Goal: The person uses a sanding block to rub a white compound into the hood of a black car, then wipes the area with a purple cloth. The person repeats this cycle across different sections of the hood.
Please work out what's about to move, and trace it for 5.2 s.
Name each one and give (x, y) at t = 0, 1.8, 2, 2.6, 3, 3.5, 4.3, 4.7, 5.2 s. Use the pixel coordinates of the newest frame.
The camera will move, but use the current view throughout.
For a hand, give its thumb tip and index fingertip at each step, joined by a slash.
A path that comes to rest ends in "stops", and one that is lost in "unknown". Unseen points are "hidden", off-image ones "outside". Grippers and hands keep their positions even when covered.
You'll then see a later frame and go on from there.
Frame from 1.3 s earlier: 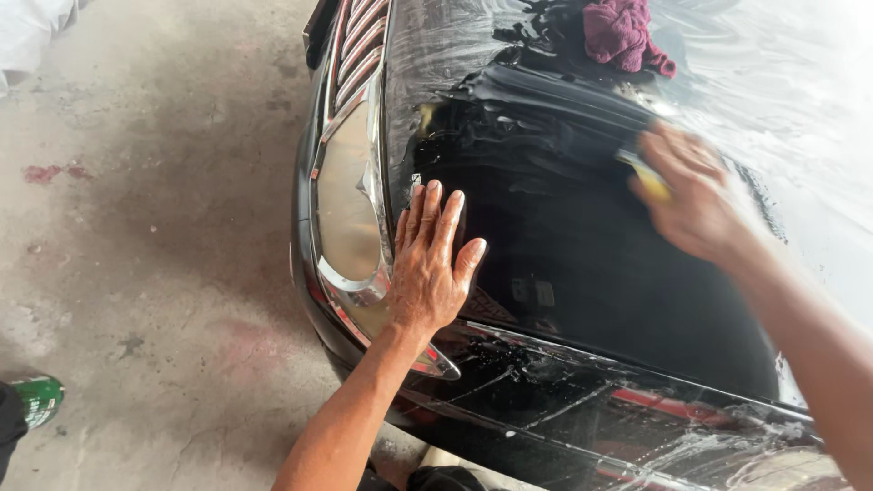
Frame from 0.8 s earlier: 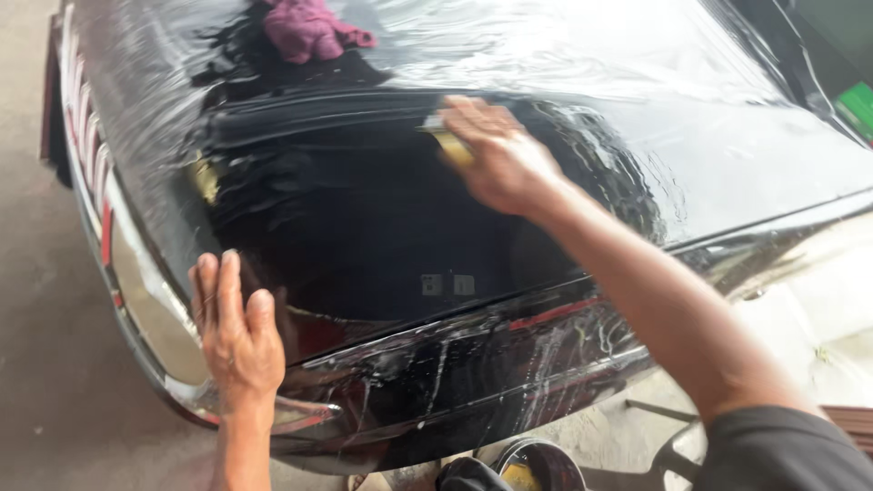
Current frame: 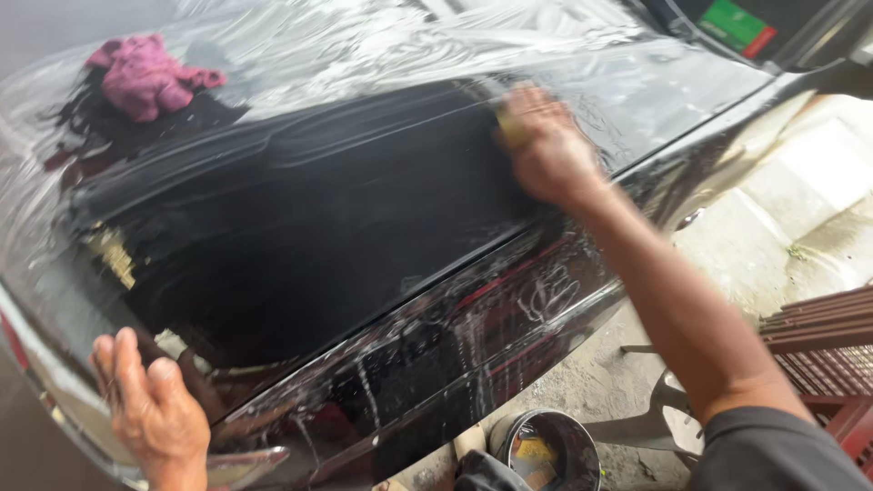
yellow sanding block wrapped in gray sandpaper: (510, 121) (626, 90) (666, 102) (720, 136) (538, 163) (420, 231) (423, 205) (412, 223) (424, 215)
left hand: (165, 358)/(130, 335) (364, 264)/(337, 204) (526, 191)/(509, 125) (547, 233)/(537, 160) (433, 272)/(425, 197) (398, 241)/(441, 193) (419, 199)/(440, 189) (410, 295)/(411, 177) (420, 236)/(448, 215)
right hand: (510, 133)/(514, 96) (629, 88)/(632, 71) (666, 100)/(638, 142) (714, 141)/(712, 126) (531, 180)/(534, 132) (446, 227)/(437, 201) (455, 192)/(450, 169) (444, 182)/(438, 171) (460, 172)/(454, 154)

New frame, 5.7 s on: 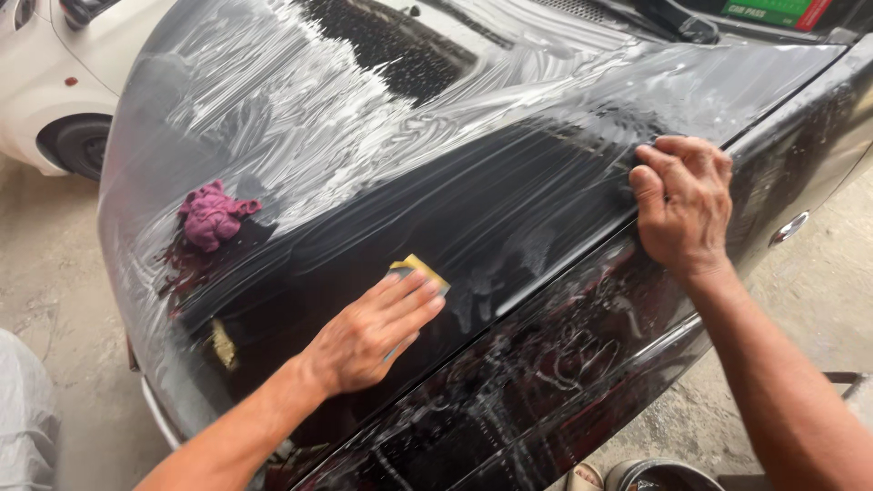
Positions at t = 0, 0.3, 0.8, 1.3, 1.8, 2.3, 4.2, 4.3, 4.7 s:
yellow sanding block wrapped in gray sandpaper: (415, 284) (590, 145) (497, 244) (488, 273) (630, 172) (612, 184) (490, 282) (558, 234) (696, 125)
left hand: (412, 334)/(436, 301) (596, 187)/(620, 156) (487, 291)/(518, 263) (490, 311)/(517, 289) (613, 226)/(644, 205) (590, 231)/(629, 216) (479, 326)/(512, 311) (539, 280)/(577, 265) (692, 167)/(721, 153)
right hand: (640, 174)/(645, 159) (634, 177)/(643, 154) (682, 169)/(687, 140) (686, 166)/(688, 138) (699, 164)/(695, 138) (702, 166)/(695, 137) unknown

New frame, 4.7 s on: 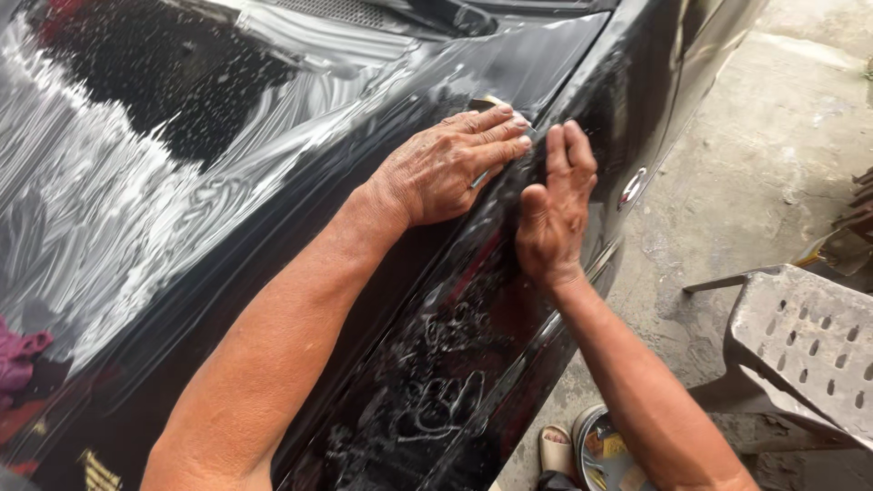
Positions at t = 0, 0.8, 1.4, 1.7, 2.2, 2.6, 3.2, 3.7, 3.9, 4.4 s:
yellow sanding block wrapped in gray sandpaper: (491, 117) (501, 95) (565, 35) (514, 73) (499, 106) (547, 51) (457, 118) (459, 152) (494, 105) (467, 137)
left hand: (501, 161)/(524, 139) (503, 135)/(528, 101) (547, 63)/(580, 34) (526, 111)/(545, 79) (502, 143)/(526, 111) (544, 85)/(567, 54) (469, 154)/(491, 117) (459, 189)/(489, 161) (487, 153)/(522, 124) (466, 181)/(493, 150)
right hand: (530, 185)/(558, 121) (505, 197)/(528, 143) stops

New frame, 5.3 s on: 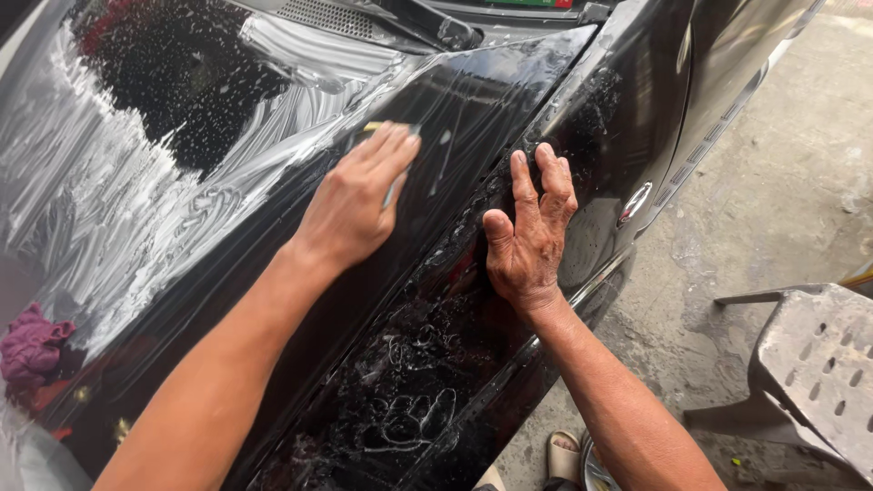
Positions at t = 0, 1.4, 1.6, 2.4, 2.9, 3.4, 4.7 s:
yellow sanding block wrapped in gray sandpaper: (390, 138) (514, 73) (568, 37) (571, 30) (555, 38) (512, 79) (377, 253)
left hand: (409, 163)/(420, 130) (507, 116)/(544, 78) (532, 78)/(572, 41) (542, 69)/(585, 37) (524, 78)/(565, 45) (504, 133)/(533, 98) (372, 300)/(402, 285)

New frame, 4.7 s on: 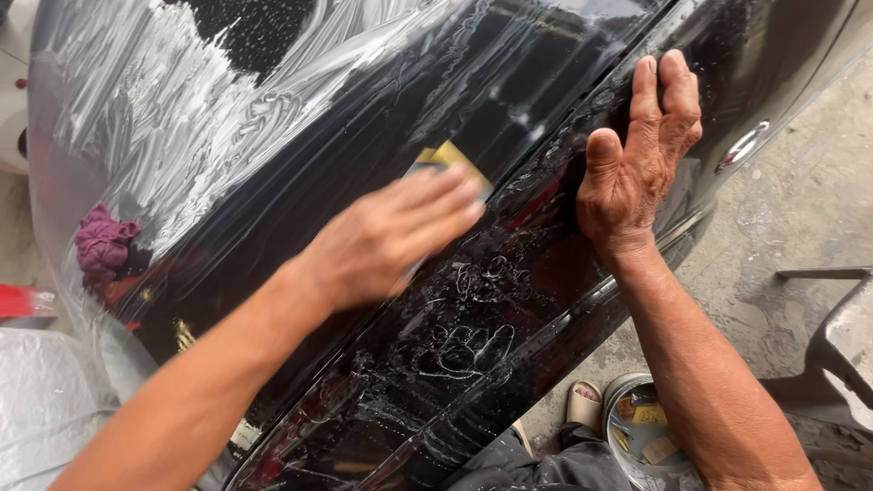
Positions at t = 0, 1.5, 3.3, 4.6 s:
yellow sanding block wrapped in gray sandpaper: (446, 175) outside (184, 346) (210, 345)
left hand: (436, 226)/(471, 212) outside (212, 350)/(196, 327) (187, 421)/(209, 312)

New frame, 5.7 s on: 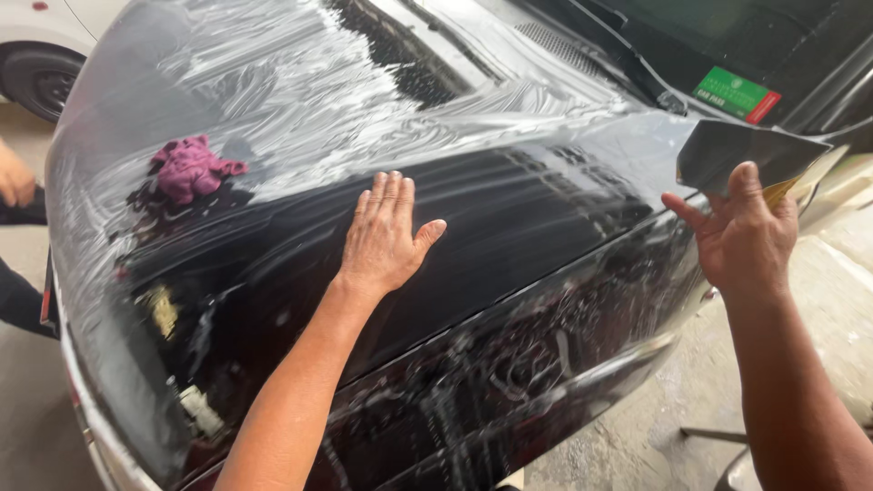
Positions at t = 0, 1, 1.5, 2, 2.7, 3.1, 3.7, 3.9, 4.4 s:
yellow sanding block wrapped in gray sandpaper: (747, 161) (625, 144) (589, 119) (611, 128) (607, 140) (588, 118) (613, 130) (555, 96) (578, 112)
purple cloth: (191, 169) (191, 169) (191, 169) (189, 171) (507, 46) (417, 121) (393, 136) stops
left hand: (446, 224)/(407, 181) (476, 176)/(467, 157) (213, 178)/(143, 147) (212, 159)/(176, 158) (498, 21)/(494, 25) (428, 118)/(416, 113) (427, 161)/(384, 129) stops
right hand: (745, 170)/(738, 158) (621, 143)/(624, 109) (578, 129)/(580, 105) (604, 137)/(607, 110) (592, 143)/(603, 127) (577, 125)/(579, 96) (600, 135)/(599, 112) (551, 103)/(561, 97) (569, 118)/(571, 99)

